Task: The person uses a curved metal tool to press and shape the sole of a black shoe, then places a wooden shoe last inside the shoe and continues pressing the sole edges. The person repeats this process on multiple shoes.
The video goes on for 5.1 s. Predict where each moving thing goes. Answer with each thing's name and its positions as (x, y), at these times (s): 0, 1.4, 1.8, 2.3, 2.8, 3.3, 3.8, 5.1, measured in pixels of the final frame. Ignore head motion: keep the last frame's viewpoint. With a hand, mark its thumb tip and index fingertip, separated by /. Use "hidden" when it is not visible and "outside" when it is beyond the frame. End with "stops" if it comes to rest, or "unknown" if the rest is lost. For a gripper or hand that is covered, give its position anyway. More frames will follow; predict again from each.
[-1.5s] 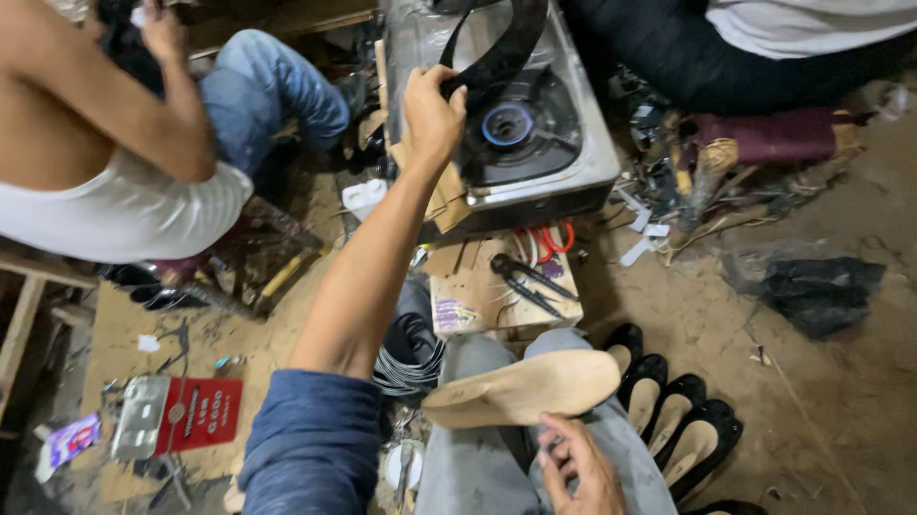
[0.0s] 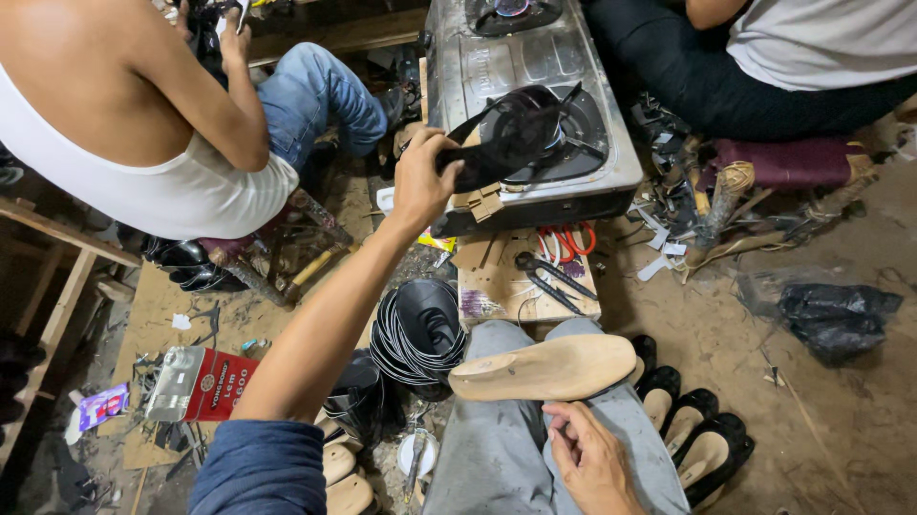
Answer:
black leather shoe upper: (513, 140) (583, 219) (572, 328) (537, 321) (522, 324) (561, 349) (568, 371) (586, 395)
left hand: (461, 162)/(453, 145) (459, 295)/(457, 287) (431, 365)/(429, 360) (436, 383)/(448, 371) (442, 412)/(462, 405) (431, 403)/(418, 361) (425, 407)/(428, 383) (479, 429)/(480, 395)
right hand: (553, 433)/(550, 409) (676, 360)/(656, 332) (657, 303)/(644, 292) (662, 290)/(614, 261) (640, 304)/(598, 269) (655, 296)/(642, 297) (679, 357)/(675, 360) (700, 387)/(694, 388)

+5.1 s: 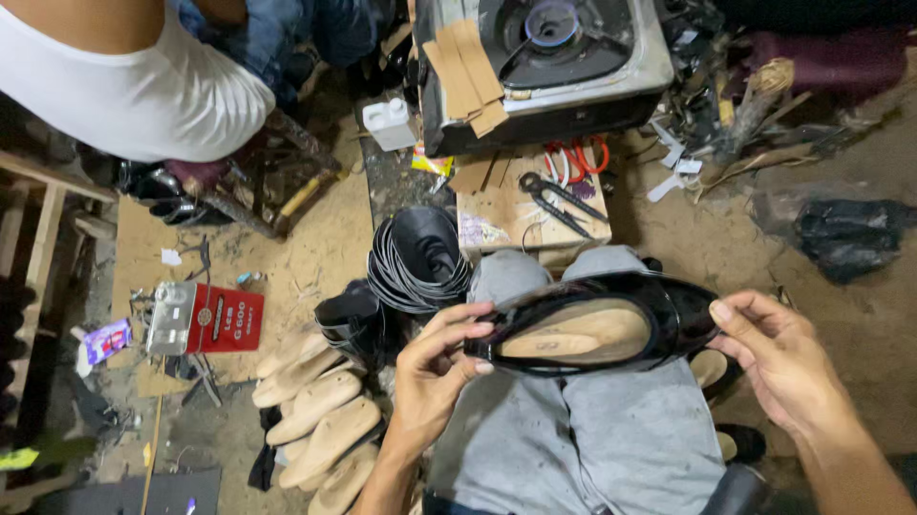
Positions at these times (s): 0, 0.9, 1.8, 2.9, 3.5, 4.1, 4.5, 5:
black leather shoe upper: (599, 325) (600, 331) (589, 327) (481, 257) (484, 283) (551, 305) (594, 340) (573, 288)
wooden shoe last: (580, 330) (580, 330) (576, 332) (465, 247) (436, 264) (532, 379) (606, 481) (566, 369)
black-handled metal lasting pincers: (556, 202) (556, 202) (556, 202) (547, 195) (595, 179) (659, 356) (691, 370) (635, 320)
left hand: (486, 364)/(487, 329) (499, 377)/(497, 339) (497, 360)/(471, 307) (442, 195)/(440, 172) (444, 214)/(447, 186) (568, 314)/(569, 262) (601, 352)/(612, 307) (584, 301)/(587, 243)
right hand: (720, 313)/(712, 314) (713, 309)/(708, 312) (712, 314)/(705, 318) (552, 222)/(557, 203) (589, 197)/(588, 184) (678, 408)/(642, 371) (690, 425)/(677, 404) (628, 352)/(652, 299)

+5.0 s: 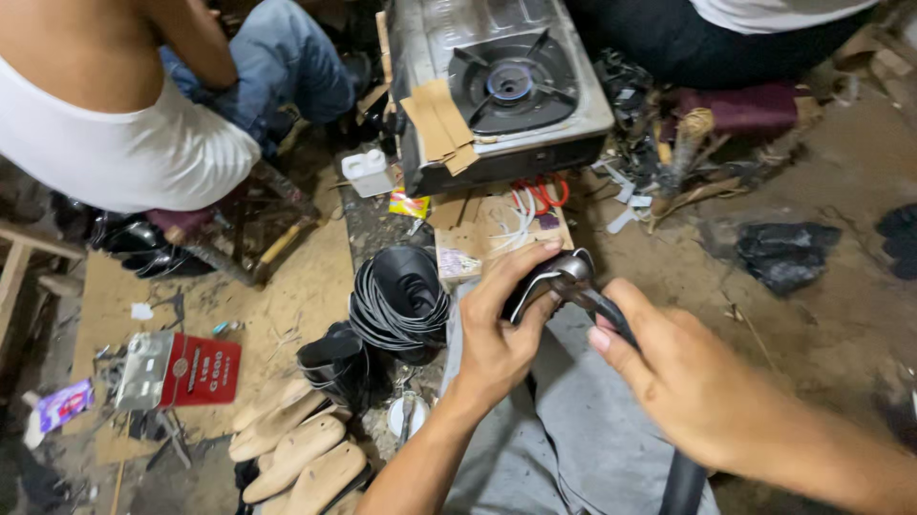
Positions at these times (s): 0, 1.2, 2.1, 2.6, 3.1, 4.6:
black leather shoe upper: (545, 286) (541, 299) (547, 375) (547, 384) (531, 372) (570, 435)
wooden shoe last: (540, 300) (537, 309) (543, 378) (544, 387) (528, 375) (580, 474)
black-handled metal lasting pincers: (595, 300) (563, 325) (626, 318) (558, 318) hidden hidden
left hand: (554, 298)/(552, 246) (529, 272)/(540, 226) (548, 332)/(543, 296) (547, 335)/(543, 290) (504, 327)/(506, 296) (553, 487)/(533, 407)
right hand: (593, 330)/(608, 288) (576, 363)/(586, 347) (612, 330)/(587, 319) (563, 340)/(574, 330) (647, 402)/(636, 378) (629, 428)/(624, 416)

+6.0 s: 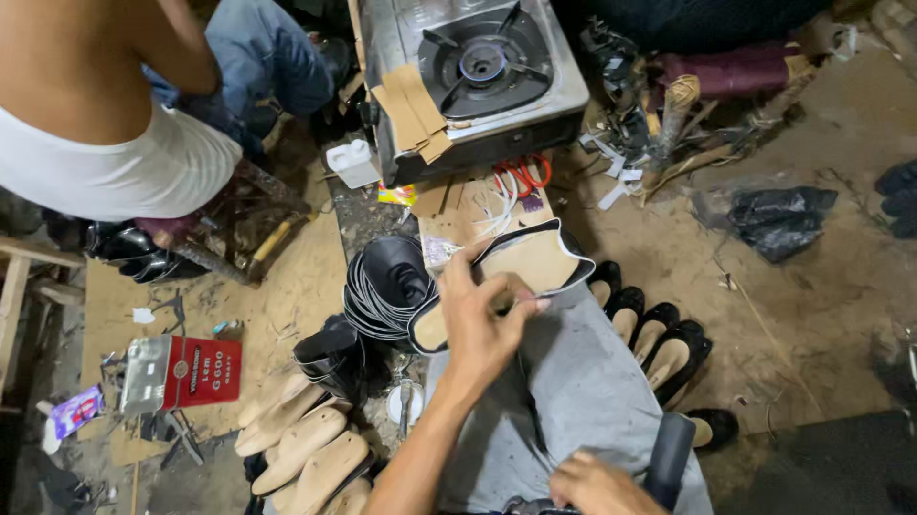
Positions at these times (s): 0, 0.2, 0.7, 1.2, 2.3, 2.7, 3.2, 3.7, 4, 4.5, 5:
black leather shoe upper: (509, 283) (514, 298) (521, 313) (524, 316) (529, 303) (544, 287) (507, 300) (513, 321) (498, 299) (504, 287) (505, 286)
wooden shoe last: (513, 280) (513, 301) (521, 316) (503, 303) (543, 300) (554, 282) (509, 309) (504, 305) (498, 299) (508, 293) (509, 295)
black-handled metal lasting pincers: (537, 508) (536, 514) (608, 377) (606, 336) (631, 301) (585, 339) (540, 388) (536, 396) (491, 360) (478, 343) (497, 335)
left hand: (544, 307)/(523, 297) (573, 307)/(557, 292) (546, 307)/(547, 271) (548, 328)/(555, 290) (564, 306)/(561, 256) (563, 291)/(559, 244) (461, 338)/(437, 316) (461, 381)/(462, 345) (446, 343)/(435, 307) (454, 318)/(452, 292) (463, 339)/(453, 291)
right hand: (559, 508)/(563, 492) (562, 512)/(556, 502) (595, 391)/(589, 384) (602, 363)/(611, 342) (617, 317)/(605, 314) (582, 350)/(575, 356) (532, 394)/(527, 389) (530, 420)/(527, 392) (481, 368)/(492, 363) (477, 359)/(489, 344) (496, 347)/(510, 340)

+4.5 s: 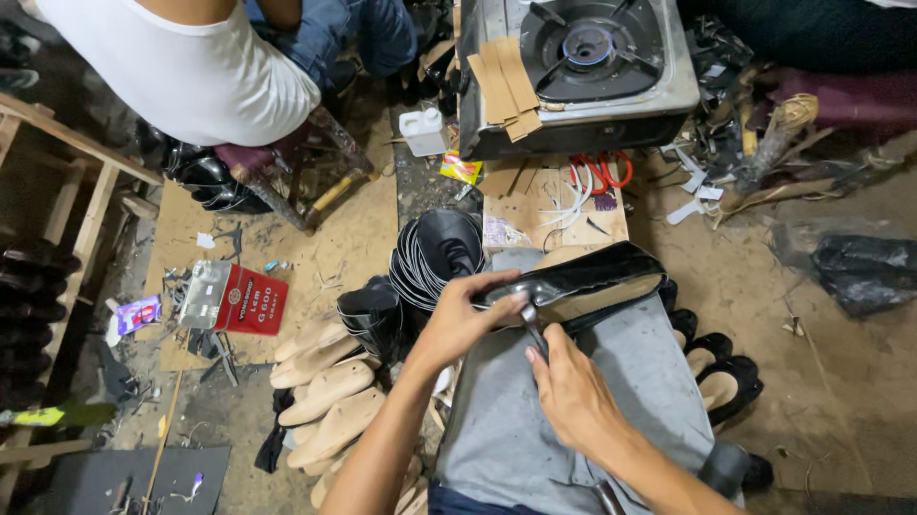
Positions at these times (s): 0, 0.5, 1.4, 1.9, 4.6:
black leather shoe upper: (573, 283) (575, 282) (601, 355) (543, 310) (597, 56)
wooden shoe last: (576, 290) (578, 292) (599, 321) (552, 336) (612, 29)
black-handled metal lasting pincers: (537, 335) (559, 331) (539, 485) (539, 485) hidden
left hand: (516, 304)/(516, 277) (521, 327)/(519, 276) (497, 356)/(514, 319) (494, 306)/(532, 294) (544, 374)/(562, 359)
right hand: (531, 351)/(545, 338) (552, 342)/(567, 338) (659, 322)/(643, 307) (553, 423)/(600, 373) (618, 62)/(627, 36)

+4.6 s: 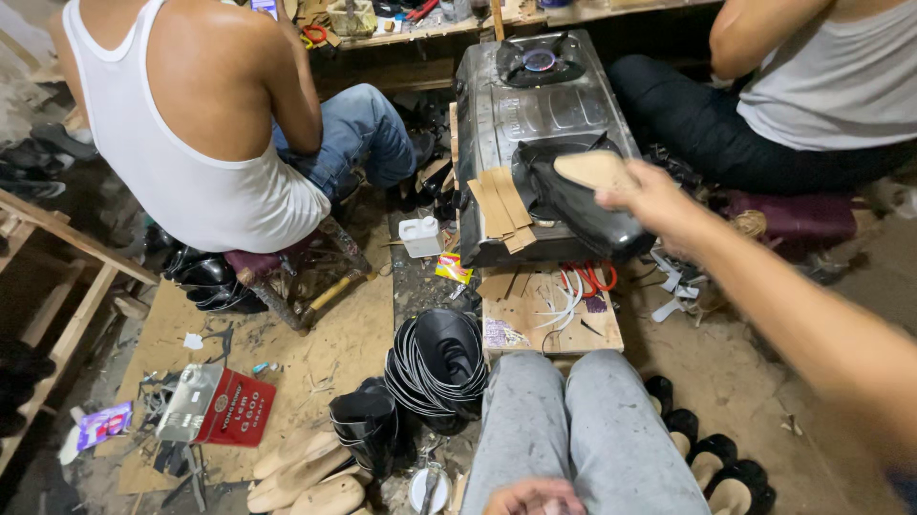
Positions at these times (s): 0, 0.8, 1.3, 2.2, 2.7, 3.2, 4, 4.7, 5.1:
black leather shoe upper: (580, 193) (626, 384) (657, 377) (668, 385) (665, 390) (658, 388) (660, 388) (643, 387) (642, 389)
wooden shoe last: (590, 175) (634, 374) (663, 376) (608, 381) (614, 390) (618, 390) (613, 396) (595, 395) (596, 396)
black-handled metal lasting pincers: hidden hidden outside (747, 372) (750, 414) (767, 437) (704, 435) (691, 402) (724, 369)
left hand: (556, 485)/(570, 468) (634, 390)/(616, 336) (657, 394)/(656, 337) (661, 384)/(665, 343) (661, 391)/(663, 349) (666, 404)/(666, 346) (660, 403)/(671, 344) (652, 393)/(664, 341) (656, 394)/(664, 343)
right hand: (598, 199)/(603, 179) (606, 484)/(568, 482) (625, 506)/(597, 486) (692, 374)/(713, 364) (724, 424)/(726, 424) (744, 425)/(716, 427) (689, 429)/(679, 436) (673, 425)/(682, 431) (669, 384)/(692, 376)

